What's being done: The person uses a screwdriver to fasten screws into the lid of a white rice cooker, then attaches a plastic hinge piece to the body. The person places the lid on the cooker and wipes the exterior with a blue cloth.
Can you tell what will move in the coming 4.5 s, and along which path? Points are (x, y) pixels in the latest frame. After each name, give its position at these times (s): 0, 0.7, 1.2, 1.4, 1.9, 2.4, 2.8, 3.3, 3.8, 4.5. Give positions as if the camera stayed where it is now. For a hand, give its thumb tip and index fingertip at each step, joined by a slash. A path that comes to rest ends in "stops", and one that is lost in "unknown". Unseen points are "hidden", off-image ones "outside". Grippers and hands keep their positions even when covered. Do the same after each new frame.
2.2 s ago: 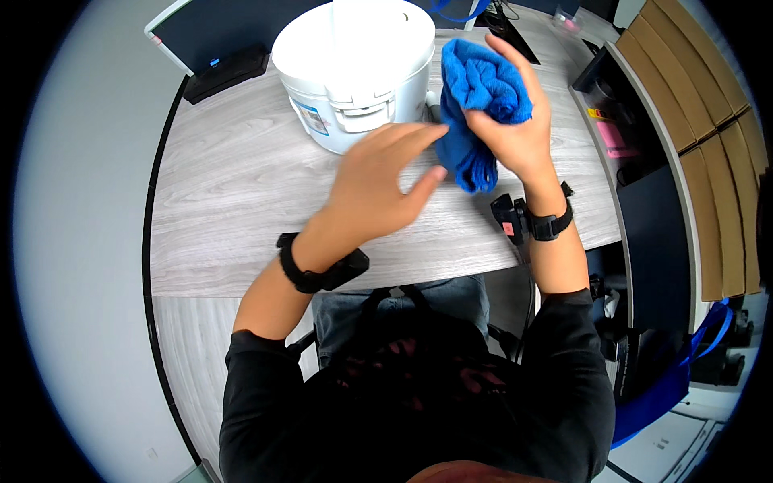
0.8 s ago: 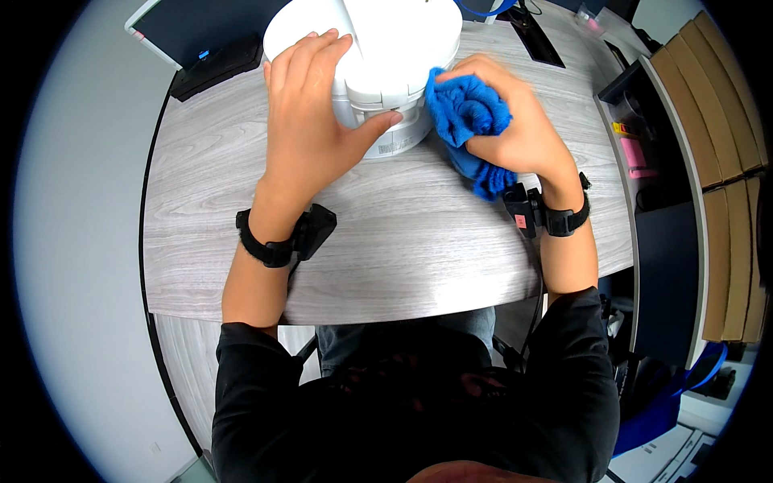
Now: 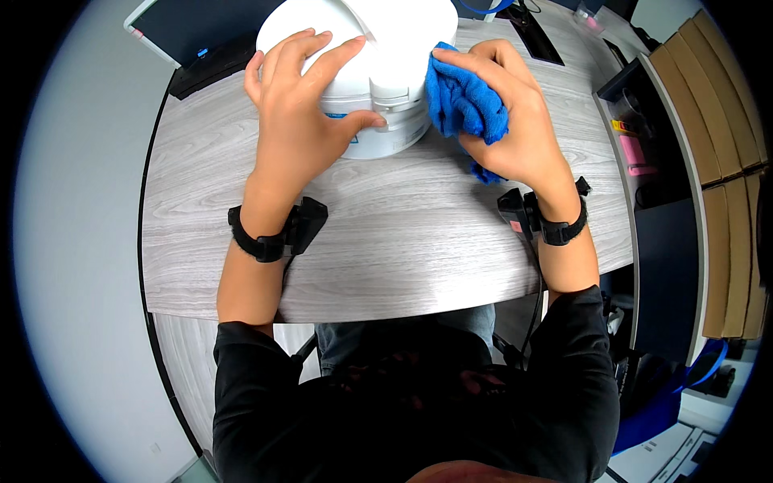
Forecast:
blue cloth: (465, 104) (433, 126) (422, 142) (423, 143) (453, 126) (487, 93) (463, 124) (459, 128) (450, 135) (476, 108)
left hand: (372, 118)/(366, 43) (374, 110)/(383, 48) (365, 109)/(381, 48) (368, 110)/(380, 48) (366, 115)/(361, 47) (366, 113)/(351, 41) (359, 113)/(346, 44) (351, 110)/(348, 42) stops
right hand: (462, 128)/(434, 64) (431, 137)/(403, 93) (417, 146)/(393, 115) (419, 145)/(396, 115) (452, 128)/(431, 94) (479, 111)/(460, 60) (472, 132)/(437, 99) (473, 133)/(428, 99) (461, 136)/(425, 112) (475, 124)/(445, 79)

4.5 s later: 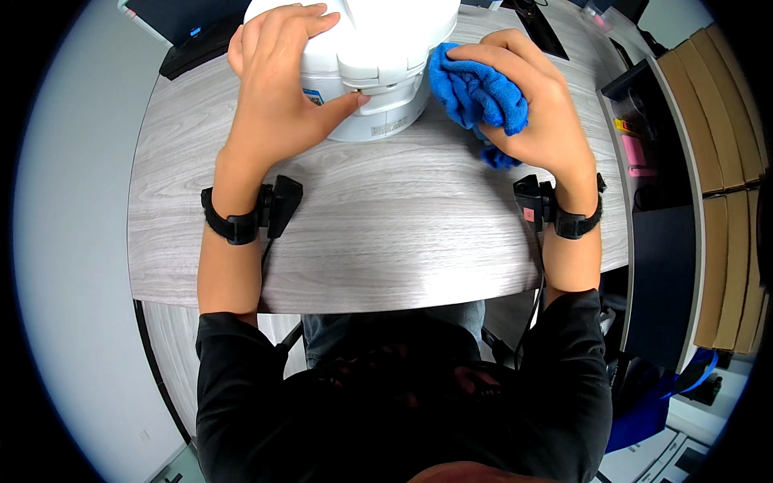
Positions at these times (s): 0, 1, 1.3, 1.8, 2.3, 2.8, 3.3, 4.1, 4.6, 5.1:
blue cloth: (478, 94) (478, 104) (465, 91) (448, 114) (446, 129) (417, 131) (426, 124) (451, 112) (422, 127) (418, 129)
left hand: (344, 90)/(344, 14) (343, 90)/(340, 17) (343, 90)/(341, 14) (342, 90)/(343, 15) (327, 96)/(342, 19) (350, 93)/(358, 17) (347, 89)/(357, 17) (348, 88)/(357, 17) (355, 89)/(361, 17) (359, 89)/(368, 18)
right hand: (476, 111)/(447, 62) (477, 121)/(445, 70) (458, 111)/(432, 46) (449, 121)/(424, 87) (455, 137)/(424, 102) (426, 139)/(399, 104) (432, 123)/(404, 96) (454, 116)/(423, 87) (430, 135)/(395, 97) (427, 131)/(395, 96)

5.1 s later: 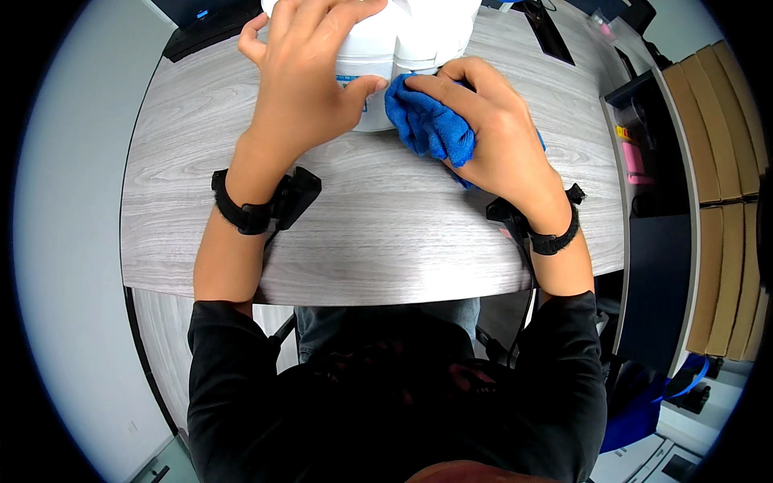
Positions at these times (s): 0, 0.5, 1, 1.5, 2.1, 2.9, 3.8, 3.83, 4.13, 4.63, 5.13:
white rice cooker: (370, 43) (369, 45) (363, 51) (365, 51) (363, 54) (356, 49) stops
blue cloth: (431, 122) (435, 130) (442, 108) (428, 125) (426, 127) (436, 132) (437, 131) (437, 131) (430, 132) (444, 123) (456, 108)
left hand: (372, 78)/(391, 7) (372, 79)/(386, 8) (384, 76)/(405, 15) (387, 73)/(403, 15) (385, 74)/(402, 15) (367, 59)/(368, 17) (385, 61)/(363, 13) (385, 61)/(363, 12) (392, 70)/(369, 12) stops
right hand: (439, 124)/(412, 86) (447, 131)/(418, 98) (447, 112)/(431, 67) (440, 135)/(424, 94) (439, 134)/(423, 96) (447, 138)/(425, 103) (434, 139)/(407, 93) (434, 140)/(407, 95) (438, 140)/(409, 102) (451, 120)/(426, 88) (465, 103)/(438, 73)

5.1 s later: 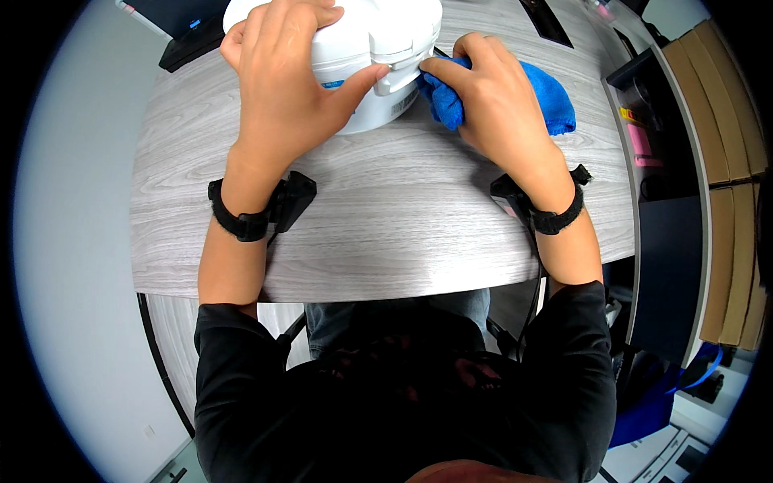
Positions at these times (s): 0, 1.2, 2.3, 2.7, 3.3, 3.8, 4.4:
white rice cooker: (337, 50) (338, 51) (339, 52) (335, 51) (335, 43) (335, 39) (330, 34)
blue cloth: (448, 98) (435, 109) (422, 122) (445, 94) (448, 77) (471, 46) (461, 72)
left hand: (377, 69)/(344, 9) (380, 67)/(345, 8) (379, 71)/(346, 8) (366, 70)/(337, 15) (364, 67)/(333, 17) (363, 68)/(333, 19) (287, 81)/(310, 15)
right hand: (458, 92)/(427, 63) (450, 117)/(419, 82) (430, 115)/(405, 96) (458, 90)/(430, 67) (442, 101)/(414, 31) (470, 64)/(447, 9) (459, 92)/(430, 27)

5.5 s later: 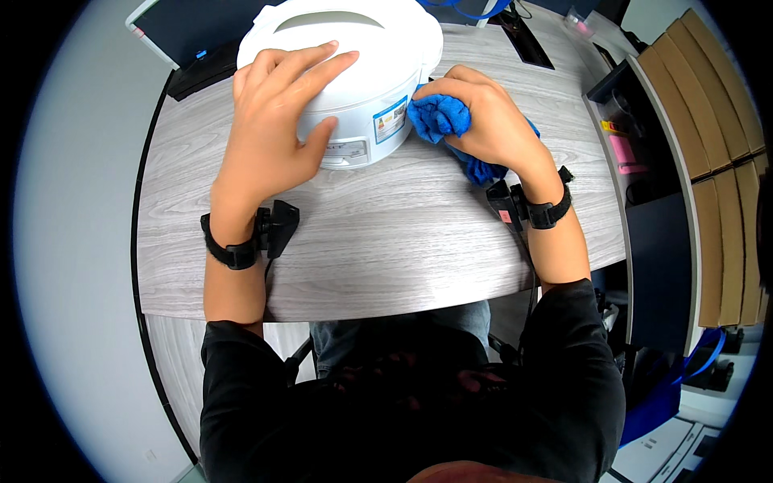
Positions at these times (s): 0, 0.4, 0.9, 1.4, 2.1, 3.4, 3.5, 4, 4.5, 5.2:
white rice cooker: (343, 76) (340, 74) (334, 79) (333, 78) (332, 84) (335, 88) stops
blue cloth: (442, 120) (434, 128) (432, 142) (432, 135) (408, 155) (416, 183) (422, 168) (425, 156) (423, 153) (427, 162)
left hand: (323, 120)/(353, 61) (317, 116)/(313, 49) (369, 107)/(339, 47) (318, 106)/(322, 47) (368, 103)/(356, 56) (352, 87)/(342, 48) (345, 97)/(339, 53) (338, 101)/(333, 60) stops
right hand: (442, 132)/(418, 99) (437, 139)/(410, 103) (429, 154)/(407, 120) (431, 148)/(407, 113) (419, 157)/(384, 129) (430, 177)/(394, 162) (439, 168)/(401, 148) (437, 155)/(397, 133) (435, 149)/(399, 129) (439, 162)/(400, 145)

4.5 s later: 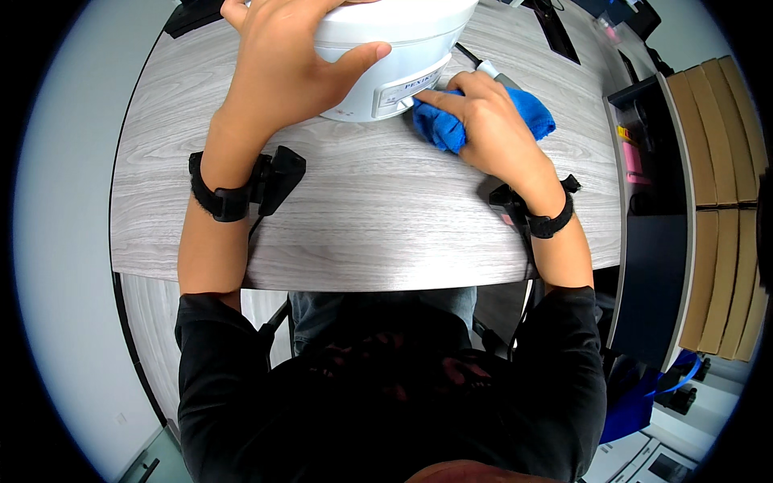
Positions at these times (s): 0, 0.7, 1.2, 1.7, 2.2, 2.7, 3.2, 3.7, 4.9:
blue cloth: (443, 124) (448, 135) (454, 119) (451, 120) (445, 127) (430, 134) (428, 132) (421, 132) (419, 141)
right hand: (456, 121)/(422, 94) (460, 136)/(422, 111) (467, 118)/(433, 91) (462, 113)/(431, 93) (457, 125)/(424, 101) (444, 129)/(409, 106) (444, 129)/(412, 105) (439, 136)/(408, 103) (429, 136)/(402, 116)

